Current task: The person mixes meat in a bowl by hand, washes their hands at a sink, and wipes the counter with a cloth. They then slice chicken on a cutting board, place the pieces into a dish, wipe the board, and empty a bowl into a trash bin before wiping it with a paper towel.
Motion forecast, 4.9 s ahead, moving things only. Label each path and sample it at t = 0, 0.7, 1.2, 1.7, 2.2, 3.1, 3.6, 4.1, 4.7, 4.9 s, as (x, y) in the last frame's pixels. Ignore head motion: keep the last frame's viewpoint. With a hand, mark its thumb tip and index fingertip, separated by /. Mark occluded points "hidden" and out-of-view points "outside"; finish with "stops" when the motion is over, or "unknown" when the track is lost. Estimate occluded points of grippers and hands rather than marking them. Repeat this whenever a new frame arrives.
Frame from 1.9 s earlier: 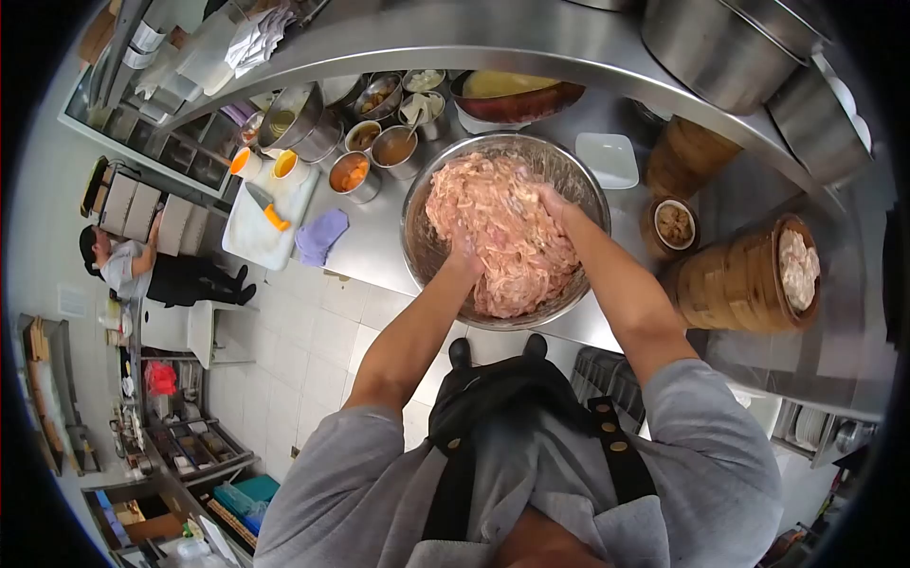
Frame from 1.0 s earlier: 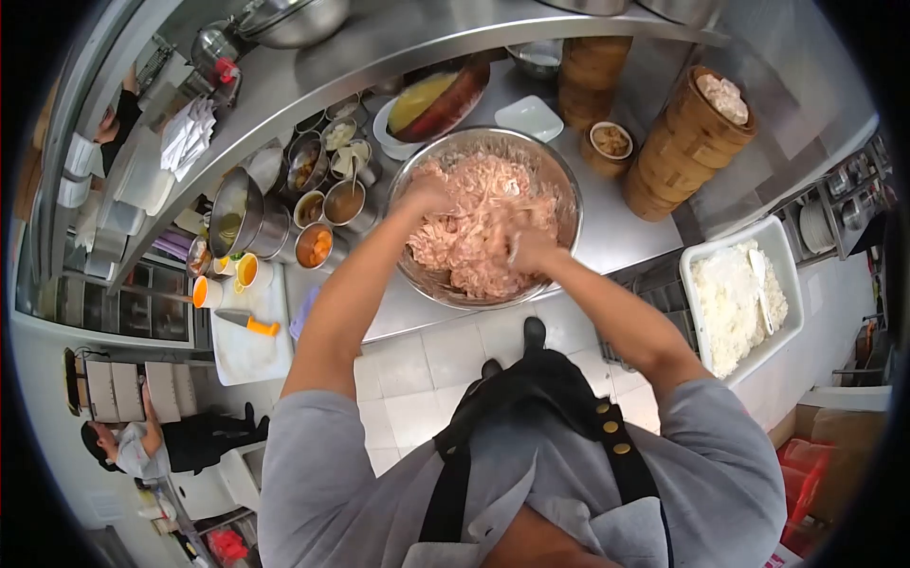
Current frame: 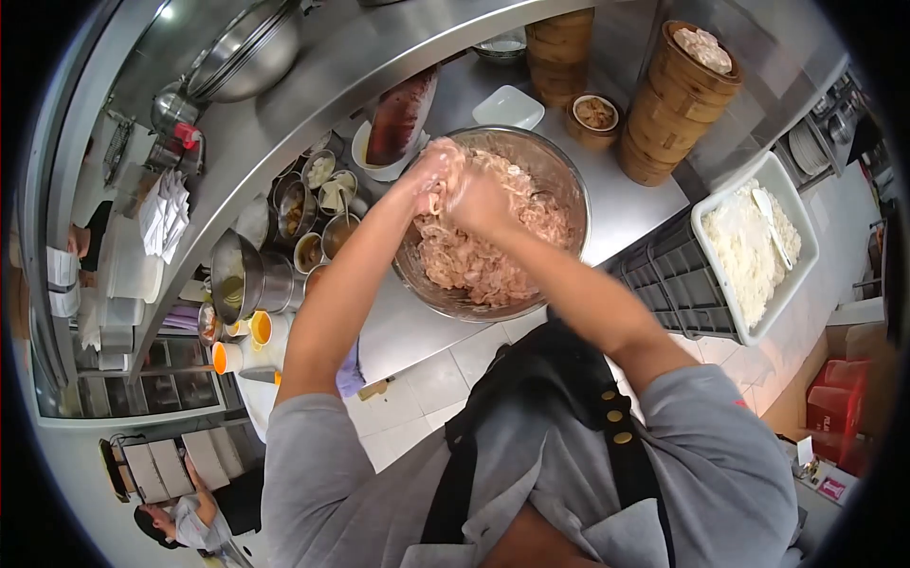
mass of raw pink meat: (486, 230) (479, 222) (480, 224) (479, 235) (484, 229) (486, 227) (479, 214) (489, 230) (482, 212) (481, 210)
left hand: (459, 147)/(465, 148) (491, 265)/(469, 226) (435, 169)/(455, 168) (464, 219)/(467, 195) (476, 235)/(484, 191) (440, 200)/(467, 190) (454, 168)/(461, 154) (450, 193)/(441, 190) (446, 169)/(463, 184) (458, 144)/(472, 150)
right hand: (449, 190)/(464, 179) (493, 189)/(492, 163) (475, 166)/(476, 175) (507, 268)/(500, 238) (502, 239)/(493, 220) (468, 178)/(471, 186) (475, 142)/(488, 131) (532, 224)/(520, 235) (504, 172)/(469, 190) (498, 156)/(478, 166)

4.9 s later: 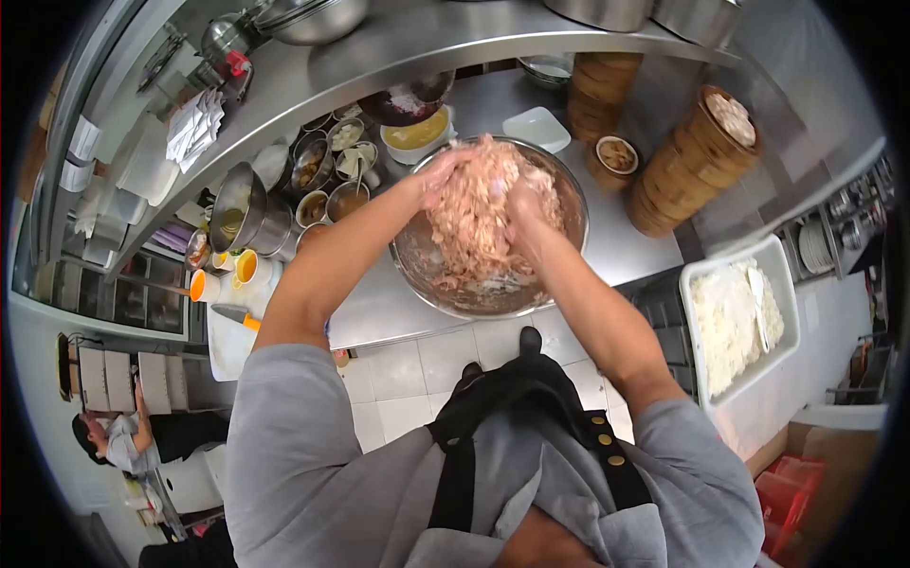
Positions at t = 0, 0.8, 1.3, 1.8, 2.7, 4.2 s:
mass of raw pink meat: (483, 210) (489, 230) (493, 216) (492, 238) (485, 233) (484, 231)
left hand: (480, 143)/(491, 154) (441, 235)/(459, 230) (448, 170)/(472, 161) (474, 168)/(473, 162) (473, 185)/(471, 186) (462, 226)/(474, 229)
right hand: (513, 165)/(493, 169) (497, 178)/(500, 169) (483, 155)/(467, 158) (472, 164)/(471, 147) (524, 236)/(528, 248) (494, 203)/(489, 204)

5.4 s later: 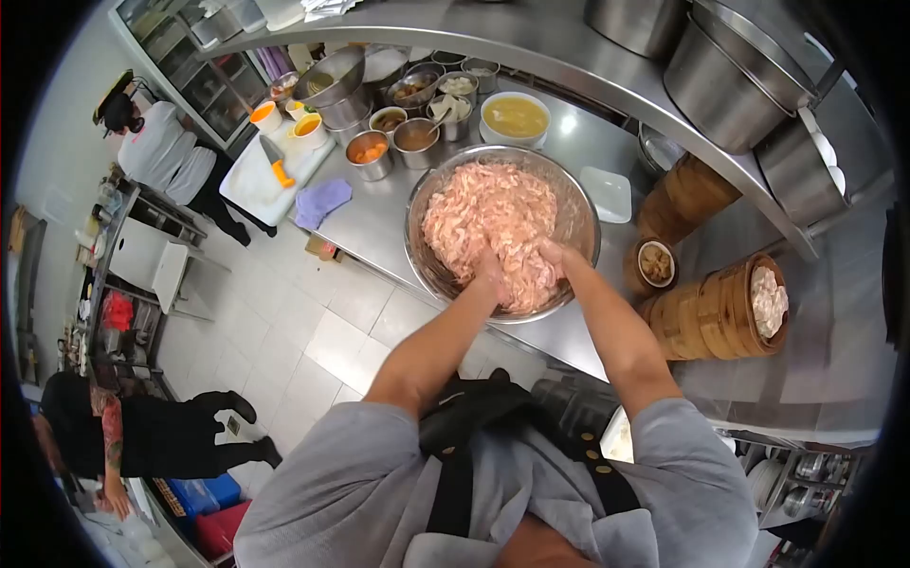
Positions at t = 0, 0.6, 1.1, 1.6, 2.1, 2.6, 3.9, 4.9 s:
mass of raw pink meat: (495, 230) (498, 228) (498, 236) (495, 218) (502, 235) (511, 219) (493, 240) (499, 230)
left hand: (493, 227)/(522, 237) (499, 185)/(502, 167) (500, 178)/(495, 199) (523, 175)/(518, 191) (547, 196)/(541, 212) (564, 178)/(568, 206) (507, 178)/(517, 189) (539, 204)/(526, 211)
right hand: (522, 243)/(513, 257) (512, 199)/(512, 186) (539, 260)/(525, 259) (538, 203)/(539, 209) (545, 254)/(529, 245) (543, 200)/(531, 184) (521, 189)/(517, 175) (532, 250)/(519, 233)

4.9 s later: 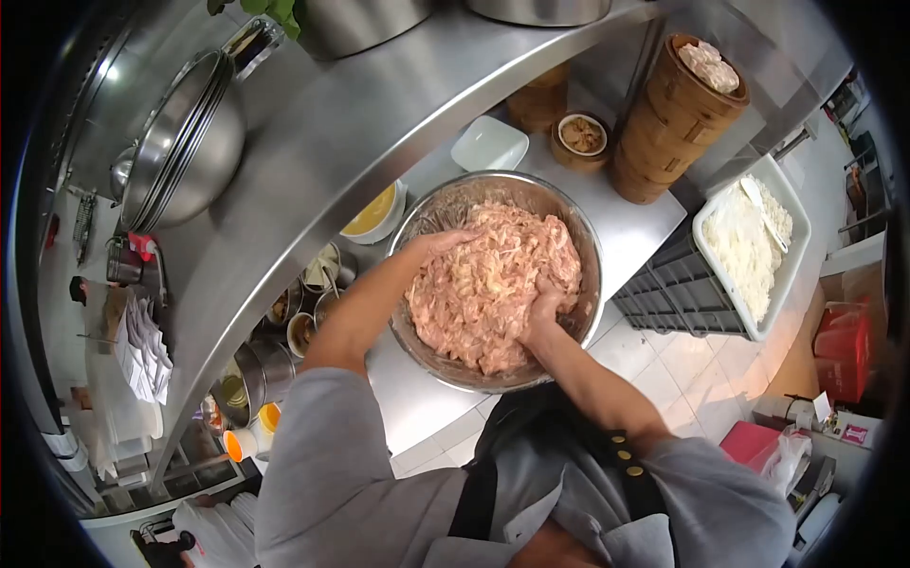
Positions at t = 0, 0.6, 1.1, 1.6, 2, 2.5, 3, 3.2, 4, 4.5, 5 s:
mass of raw pink meat: (491, 284) (495, 282) (497, 293) (508, 292) (514, 286) (493, 288) (500, 297) (503, 297) (494, 281) (524, 289) (491, 291)
left hand: (482, 229)/(475, 243) (492, 193)/(477, 184) (462, 308)/(430, 306) (463, 276)/(488, 252) (475, 266)/(467, 234) (436, 260)/(435, 270) (466, 230)/(484, 232) (438, 231)/(446, 226) (475, 300)/(492, 270) (449, 226)/(455, 217) (451, 262)/(429, 251)
right hand: (534, 264)/(504, 265) (474, 216)/(452, 220) (493, 276)/(490, 255) (481, 259)/(479, 267) (478, 249)/(463, 200) (527, 237)/(525, 238) (470, 219)/(452, 224) (452, 211)/(451, 203) (485, 236)/(484, 244) (457, 238)/(442, 232) (543, 266)/(560, 246)

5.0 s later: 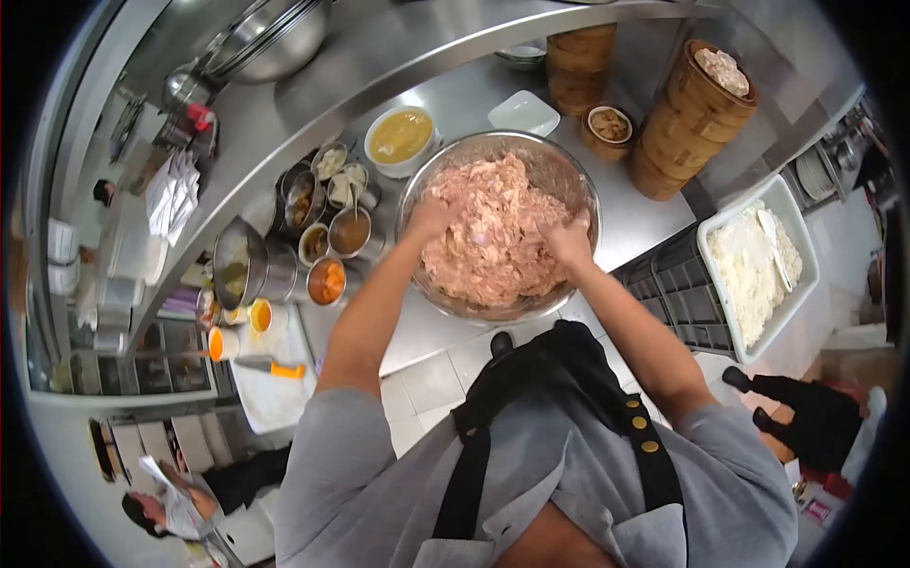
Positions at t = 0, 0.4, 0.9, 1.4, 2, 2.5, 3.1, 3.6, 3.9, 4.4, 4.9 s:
mass of raw pink meat: (493, 231) (495, 229) (484, 214) (499, 235) (496, 228) (501, 235) (501, 238) (498, 234) (506, 233) (501, 231) (495, 231)
left hand: (464, 197)/(448, 187) (472, 200)/(485, 224) (488, 149)/(495, 141) (469, 217)/(468, 201) (455, 247)/(442, 257) (459, 305)/(441, 298) (460, 276)/(450, 273) (455, 256)/(452, 264) (483, 241)/(494, 246) (484, 251)/(492, 255) (492, 244)/(489, 255)
right hand: (544, 216)/(565, 206) (527, 211)/(495, 219) (491, 149)/(486, 155) (480, 204)/(486, 192) (432, 197)/(422, 198) (435, 279)/(435, 274) (417, 237)/(420, 229) (473, 195)/(475, 189) (455, 202)/(446, 210) (499, 173)/(496, 175) (521, 199)/(524, 207)

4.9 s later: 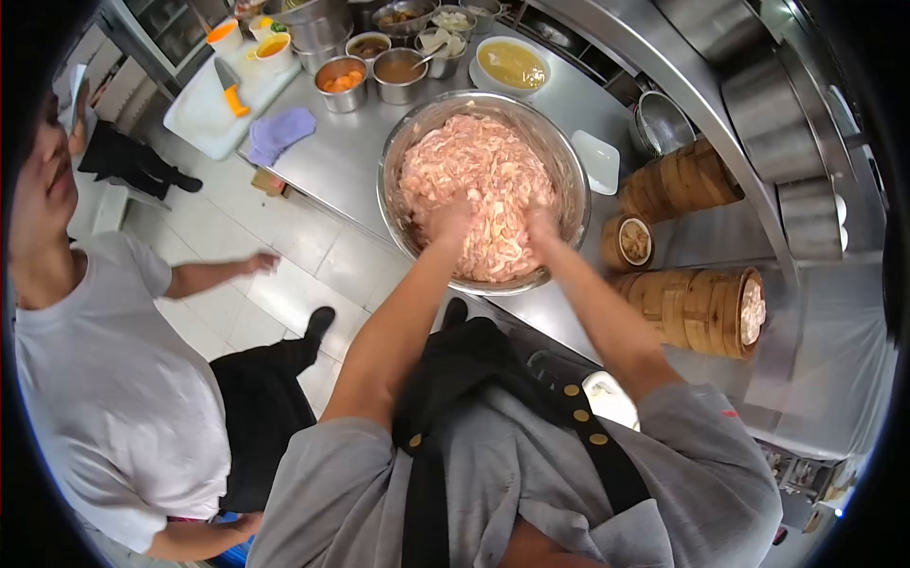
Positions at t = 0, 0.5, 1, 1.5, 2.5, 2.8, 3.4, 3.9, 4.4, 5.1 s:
mass of raw pink meat: (479, 195) (483, 198) (481, 191) (485, 200) (474, 183) (476, 189) (462, 169) stops
small metal ladle: outside outside outside outside outside outside outside outside (323, 4) (449, 139)
left hand: (470, 194)/(456, 199) (475, 136)/(448, 135) (412, 100)/(424, 89) (480, 151)/(485, 121) (458, 154)/(486, 136) (460, 141)/(486, 127) (455, 132)/(472, 124) (222, 120)/(229, 105) (182, 97)/(189, 88) (299, 80)/(327, 72)
right hand: (523, 198)/(518, 205) (493, 210)/(499, 181) (397, 172)/(404, 166) (482, 199)/(484, 172) (484, 214)/(492, 220) (553, 200)/(558, 192) (528, 196)/(531, 196) outside outside (429, 137)/(457, 125)

